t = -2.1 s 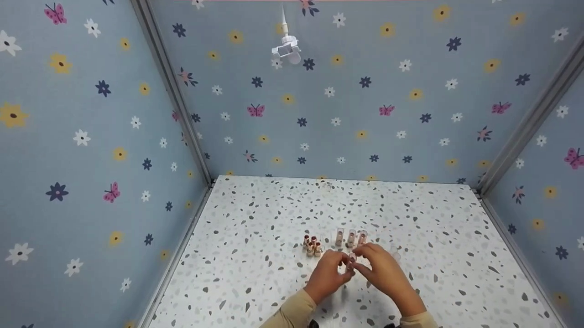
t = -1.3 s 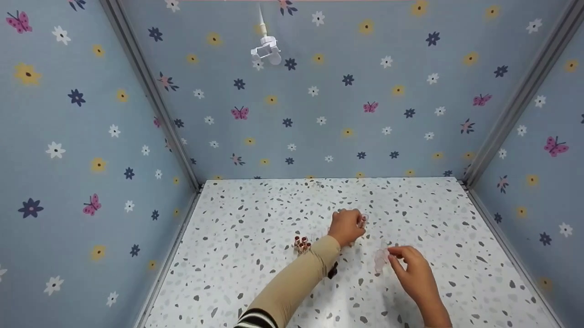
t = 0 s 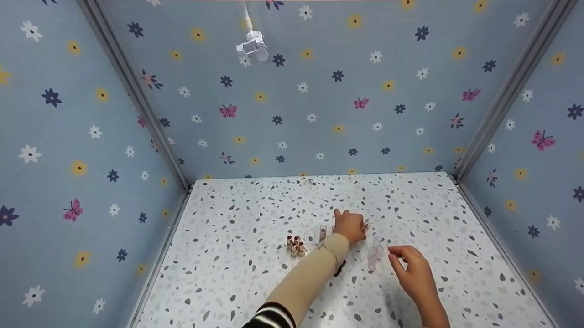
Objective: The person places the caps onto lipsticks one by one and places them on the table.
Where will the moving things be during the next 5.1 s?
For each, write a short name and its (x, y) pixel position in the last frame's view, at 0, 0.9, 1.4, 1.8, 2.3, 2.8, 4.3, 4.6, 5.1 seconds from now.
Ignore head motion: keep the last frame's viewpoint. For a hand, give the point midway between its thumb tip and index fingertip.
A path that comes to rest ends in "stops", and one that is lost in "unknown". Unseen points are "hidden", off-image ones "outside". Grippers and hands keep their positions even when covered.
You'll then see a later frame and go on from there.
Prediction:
red lipstick in gold tube: (293, 250) (293, 250) (293, 250) (293, 250) (293, 250) (293, 250) (290, 252) (295, 256) (319, 267)
clear lipstick cap: hidden hidden hidden hidden hidden (371, 262) (370, 249) (356, 247) (326, 253)
left hand: (356, 229) (352, 232) (339, 216) (294, 240) (282, 250) (288, 247) (287, 250) (290, 256) (313, 266)
right hand: (382, 248) (381, 247) (376, 248) (375, 250) (373, 250) (370, 250) (364, 241) (350, 242) (321, 248)

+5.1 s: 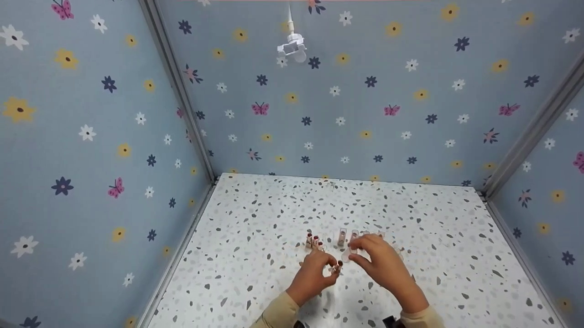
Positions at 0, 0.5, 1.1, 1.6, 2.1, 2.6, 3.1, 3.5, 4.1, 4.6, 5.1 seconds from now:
red lipstick in gold tube: (338, 267) (343, 269) (346, 268) (358, 257) (374, 249) (377, 250) (378, 252) stops
clear lipstick cap: (348, 253) (348, 261) (349, 263) (360, 253) (377, 245) (380, 248) stops
left hand: (332, 266) (338, 266) (342, 263) (352, 255) (369, 246) (372, 249) (372, 251) (367, 252) (337, 263) (323, 257) (318, 259)
right hand: (343, 248) (340, 255) (341, 255) (382, 251) (400, 259) (400, 261) (398, 259) (395, 258) (389, 260) (393, 252) (393, 253)

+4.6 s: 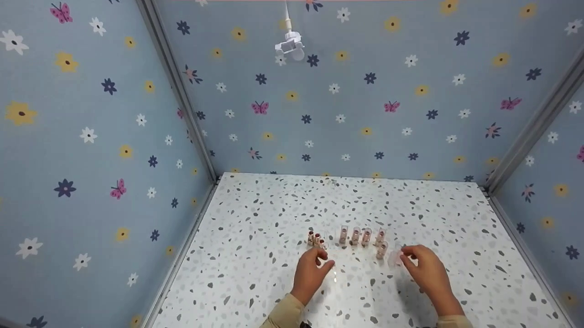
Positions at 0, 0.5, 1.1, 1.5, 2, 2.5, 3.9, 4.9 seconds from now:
red lipstick in gold tube: (322, 245) (322, 245) (322, 245) (322, 245) (321, 246) (331, 255) (347, 261) (363, 249)
clear lipstick cap: hidden hidden (400, 258) (405, 252) (387, 248) (366, 246) (349, 254) (365, 245)
left hand: (325, 255) (320, 257) (315, 249) (314, 245) (319, 245) (328, 254) (343, 260) (358, 247)
right hand: (394, 249) (394, 250) (396, 253) (399, 250) (380, 243) (362, 239) (342, 248) (384, 240)

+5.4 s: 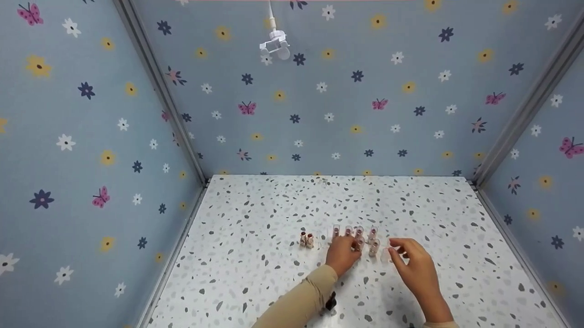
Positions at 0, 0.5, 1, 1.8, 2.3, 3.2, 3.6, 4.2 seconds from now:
clear lipstick cap: hidden hidden hidden hidden (388, 246) (396, 240) (385, 236) (366, 236)
left hand: (352, 246) (353, 248) (338, 256) (299, 246) (286, 241) (297, 234) (298, 236) (302, 239)
right hand: (383, 241) (383, 241) (384, 242) (384, 238) (380, 239) (390, 229) (378, 231) (360, 231)

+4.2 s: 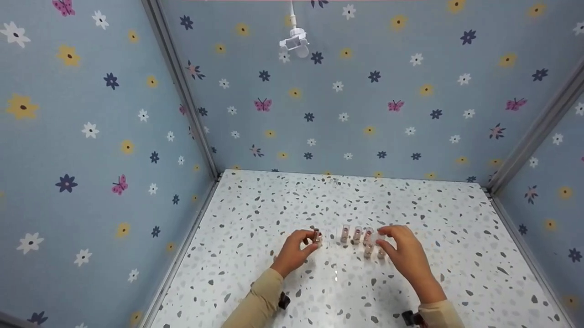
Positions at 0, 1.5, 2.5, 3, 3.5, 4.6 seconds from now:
red lipstick in gold tube: (316, 236) (351, 246) (355, 250) stops
clear lipstick cap: (377, 237) (356, 242) stops
left hand: (312, 236) (350, 246) (351, 247) (349, 244) (350, 245) (316, 253)
right hand: (371, 232) (350, 236) (373, 234) (382, 238) (383, 237) (388, 245)

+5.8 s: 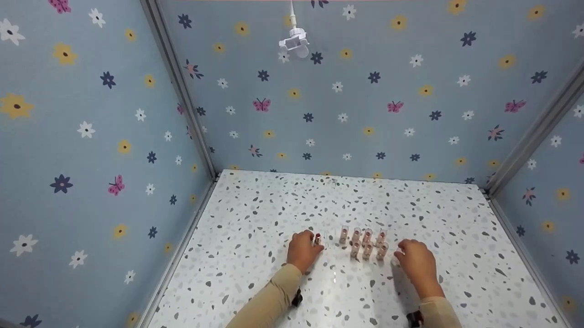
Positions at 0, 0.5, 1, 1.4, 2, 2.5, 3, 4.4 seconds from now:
red lipstick in gold tube: (317, 240) (316, 239) (323, 242) (339, 250) (345, 255) (346, 254) (345, 253) (342, 246)
clear lipstick cap: (396, 255) (394, 239) (373, 235) (355, 239) (348, 248) (348, 251) (348, 249) (344, 242)
left hand: (312, 238) (314, 239) (318, 241) (334, 250) (340, 256) (340, 254) (341, 252) (336, 244)
right hand: (391, 246) (386, 234) (367, 230) (350, 232) (343, 242) (341, 244) (340, 242) (366, 230)

